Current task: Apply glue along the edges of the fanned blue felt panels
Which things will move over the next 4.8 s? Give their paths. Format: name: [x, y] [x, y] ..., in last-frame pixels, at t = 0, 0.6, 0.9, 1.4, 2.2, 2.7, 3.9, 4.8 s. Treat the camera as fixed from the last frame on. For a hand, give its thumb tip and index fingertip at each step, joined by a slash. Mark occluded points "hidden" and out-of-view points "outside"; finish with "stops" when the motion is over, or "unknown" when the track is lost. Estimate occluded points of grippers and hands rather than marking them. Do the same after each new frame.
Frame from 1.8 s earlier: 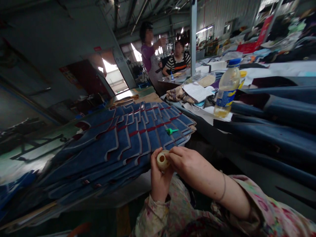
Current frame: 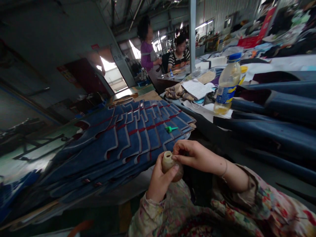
right hand: [174, 158]/[176, 158] [175, 155]/[176, 152] [175, 155]/[180, 150] [178, 153]/[176, 155] [175, 159]/[171, 160] [177, 158]/[174, 160] [187, 145]/[189, 151] [193, 133]/[193, 132]

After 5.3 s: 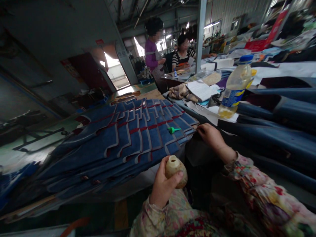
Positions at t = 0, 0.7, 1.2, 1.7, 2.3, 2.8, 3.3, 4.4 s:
translucent yellowish glue squeeze bottle: [176, 172] [176, 175] [177, 187] [174, 186] [179, 173] [174, 164] [176, 173] [174, 171]
left hand: [181, 171]/[173, 158] [165, 167]/[173, 157] [163, 171]/[181, 168] [162, 165]/[185, 173] [167, 161]/[174, 155] [183, 172]/[170, 151] [178, 177]/[175, 156] [175, 173]/[171, 155]
right hand: [198, 130]/[197, 130] [185, 155]/[183, 157] [175, 168]/[177, 168] [176, 162]/[179, 169] [177, 171]/[174, 159] [173, 164]/[174, 152] [173, 159]/[179, 159] [178, 157]/[175, 158]

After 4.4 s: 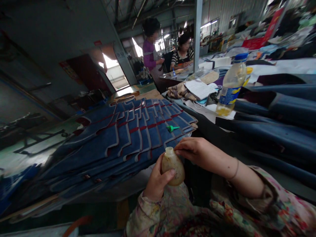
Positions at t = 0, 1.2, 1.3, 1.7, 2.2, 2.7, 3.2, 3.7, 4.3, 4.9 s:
translucent yellowish glue squeeze bottle: [173, 167] [173, 168] [174, 168] [172, 166] [170, 165] [166, 161] [171, 165] [177, 169] [171, 166] [169, 165]
left hand: [174, 169]/[170, 152] [166, 168]/[168, 152] [165, 167]/[169, 153] [163, 160]/[167, 151] [170, 163]/[164, 150] [174, 163]/[162, 148] [174, 163]/[167, 149] [172, 163]/[174, 151] [176, 167]/[167, 151] [174, 166]/[164, 152]
right hand: [176, 154]/[173, 155] [178, 152]/[178, 155] [178, 152]/[178, 154] [176, 155]/[172, 157] [175, 156]/[171, 156] [173, 156]/[173, 160] [177, 154]/[177, 157] [178, 152]/[178, 155] [175, 159]/[180, 159] [177, 159]/[180, 163]

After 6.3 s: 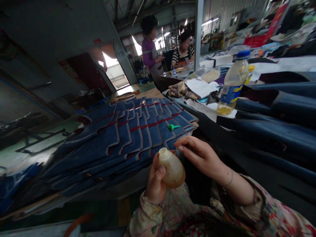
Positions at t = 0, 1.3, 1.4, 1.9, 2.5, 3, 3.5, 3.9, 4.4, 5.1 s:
left hand: [161, 166]/[165, 152] [163, 162]/[170, 152] [163, 162]/[169, 152] [161, 158]/[167, 151] [167, 161]/[167, 150] [174, 162]/[168, 149] [172, 162]/[168, 150] [170, 161]/[172, 150] [168, 161]/[171, 150] [169, 166]/[171, 153]
right hand: [181, 148]/[176, 147] [198, 126]/[199, 127] [198, 125]/[198, 126] [198, 130]/[194, 123] [180, 154]/[176, 155] [183, 155]/[180, 158] [181, 156]/[181, 160] [182, 152]/[182, 155] [182, 151]/[179, 155] [178, 156]/[181, 158]

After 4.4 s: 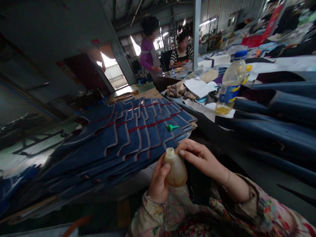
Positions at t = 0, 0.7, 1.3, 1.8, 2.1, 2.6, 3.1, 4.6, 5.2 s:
translucent yellowish glue squeeze bottle: [175, 169] [175, 172] [176, 174] [173, 177] [174, 178] [173, 176] [172, 175] [176, 178] [176, 175]
green nozzle cap: [171, 128] [171, 128] [171, 128] [171, 128] [171, 128] [171, 128] [171, 128] [178, 144] [174, 151]
left hand: [167, 162]/[170, 151] [168, 167]/[170, 154] [162, 164]/[172, 156] [156, 163]/[173, 157] [158, 165]/[174, 158] [158, 164]/[172, 157] [159, 165]/[172, 157] [167, 170]/[175, 158] [171, 167]/[174, 156]
right hand: [181, 152]/[178, 156] [176, 157]/[180, 159] [179, 152]/[183, 155] [181, 145]/[180, 149] [183, 143]/[186, 153] [199, 128]/[198, 127] [195, 127]/[194, 127] [182, 144]/[175, 141] [178, 145]/[169, 145]

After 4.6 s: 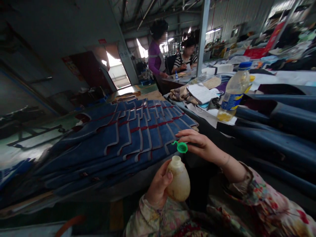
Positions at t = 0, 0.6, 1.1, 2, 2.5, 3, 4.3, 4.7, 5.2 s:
translucent yellowish glue squeeze bottle: [178, 180] [177, 178] [174, 177] [179, 187] [173, 171] [178, 189] [176, 168] [182, 195] [176, 169]
green nozzle cap: [182, 147] [177, 153] [173, 152] [182, 161] [179, 155] [180, 160] [184, 154] [184, 165] [184, 154]
left hand: [170, 172]/[177, 161] [173, 169]/[176, 159] [171, 169]/[173, 158] [174, 173]/[183, 168] [178, 170]/[172, 158] [171, 171]/[183, 171] [182, 170]/[174, 157] [173, 173]/[189, 176] [183, 170]/[174, 157]
right hand: [184, 147]/[178, 144] [181, 148]/[172, 147] [185, 148]/[175, 140] [178, 161]/[178, 166] [176, 153]/[180, 160] [183, 164]/[178, 163] [177, 155]/[178, 160] [187, 166]/[175, 160] [180, 158]/[184, 160]

